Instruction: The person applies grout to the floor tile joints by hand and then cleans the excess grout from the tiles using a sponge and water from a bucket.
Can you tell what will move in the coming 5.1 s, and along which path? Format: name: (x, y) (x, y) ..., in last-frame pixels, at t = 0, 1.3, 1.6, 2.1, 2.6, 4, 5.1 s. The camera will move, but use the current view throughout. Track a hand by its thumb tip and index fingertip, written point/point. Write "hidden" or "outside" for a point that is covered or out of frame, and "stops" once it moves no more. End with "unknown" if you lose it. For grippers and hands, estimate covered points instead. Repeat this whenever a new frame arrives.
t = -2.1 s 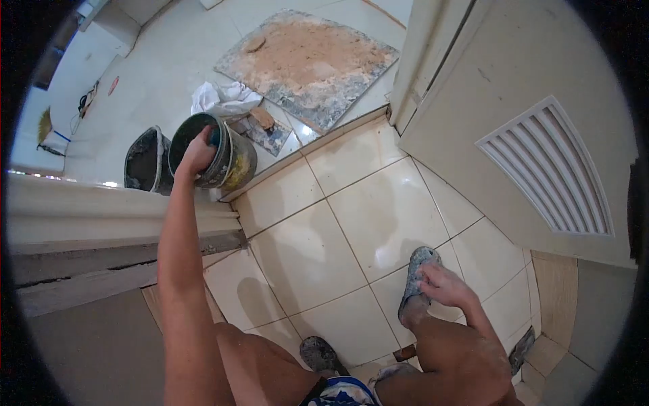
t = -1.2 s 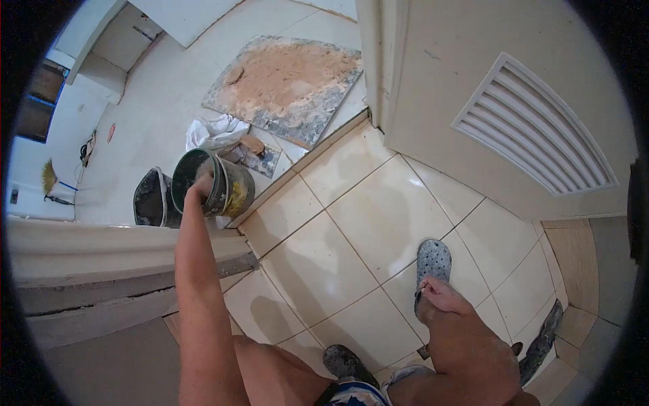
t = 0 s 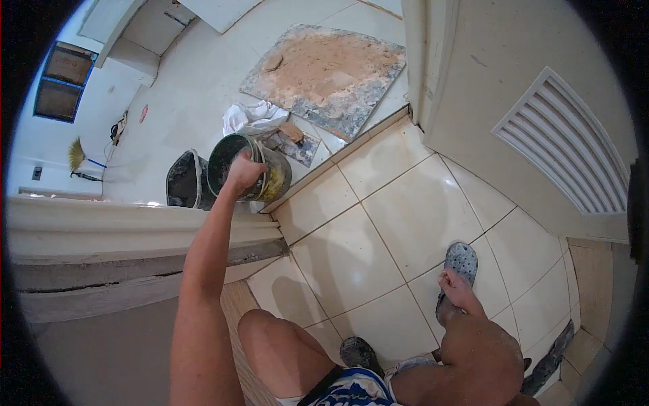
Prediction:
blue sponge: hidden (239, 167) (215, 158) (215, 164) (223, 165) (222, 171) hidden
left hand: (264, 168)/(261, 159) (242, 160)/(228, 160) (223, 153)/(222, 155) (216, 161)/(220, 160) (208, 156)/(215, 154) (187, 159)/(200, 166) (218, 149)/(220, 156)
right hand: (440, 282)/(443, 279) (304, 201)/(293, 180) (232, 184)/(216, 155) (239, 178)/(227, 158) (241, 177)/(242, 171) (225, 177)/(228, 162) (237, 183)/(236, 174)

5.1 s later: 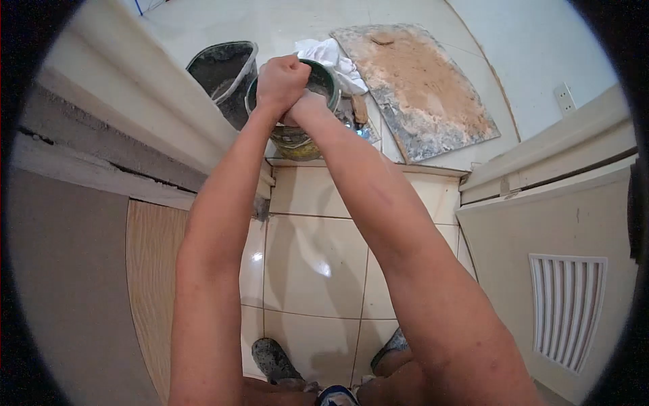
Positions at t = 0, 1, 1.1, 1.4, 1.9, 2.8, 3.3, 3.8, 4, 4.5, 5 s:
blue sponge: hidden (290, 62) (280, 74) (306, 64) (290, 174) (280, 168) (290, 176) (286, 174) (280, 174) (281, 169) (307, 175)
left hand: (302, 65)/(294, 73) (312, 54)/(291, 50) (301, 45)/(276, 43) (271, 33)/(274, 39) (271, 95)/(271, 105) (274, 99)/(269, 110) stops
right hand: (279, 115)/(282, 105) (271, 104)/(281, 88) (269, 102)/(287, 78) (292, 90)/(318, 68) (285, 184)/(301, 170) (282, 175)/(295, 171) (286, 170)/(303, 171) (271, 171)/(303, 172) (269, 171)/(296, 170) (275, 173)/(293, 171) (302, 173)/(322, 173)

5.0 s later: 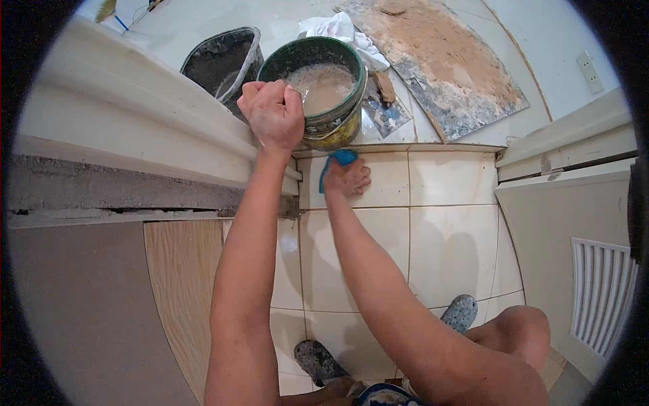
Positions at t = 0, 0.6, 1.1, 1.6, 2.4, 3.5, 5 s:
blue sponge: (337, 164) (304, 168) (358, 168) (345, 168) (367, 185) (436, 168) (402, 172)
right hand: (330, 163)/(352, 161) (307, 170)/(321, 161) (363, 161)/(376, 159) (351, 166)/(367, 156) (390, 198)/(389, 190) (438, 174)/(443, 170) (395, 194)/(402, 163)

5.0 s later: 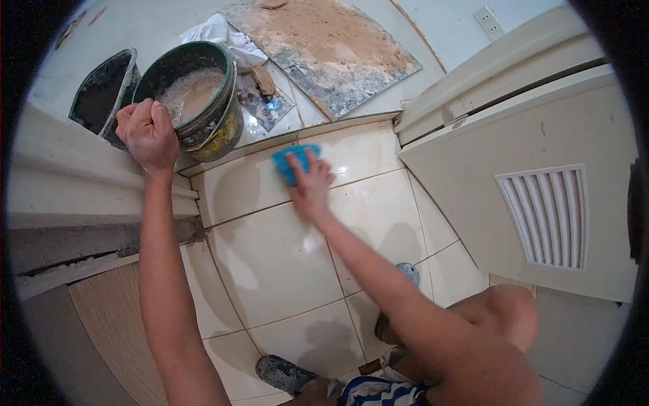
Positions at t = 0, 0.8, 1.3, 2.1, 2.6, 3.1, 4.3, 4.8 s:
blue sponge: (294, 161) (371, 133) (379, 125) (408, 178) (257, 228) (228, 300) (372, 261) (423, 246)
left hand: (157, 102)/(157, 118) (155, 104)/(156, 119) (156, 103)/(155, 116) (154, 104)/(156, 112) (156, 105)/(156, 115) (158, 105)/(160, 115) (153, 106)/(152, 115) (146, 103)/(144, 106)
right hand: (293, 186)/(292, 152) (363, 143)/(375, 132) (384, 135)/(387, 123) (395, 187)/(402, 177) (272, 234)/(271, 228) (243, 308)/(243, 297) (360, 274)/(371, 264) (401, 259)/(411, 251)

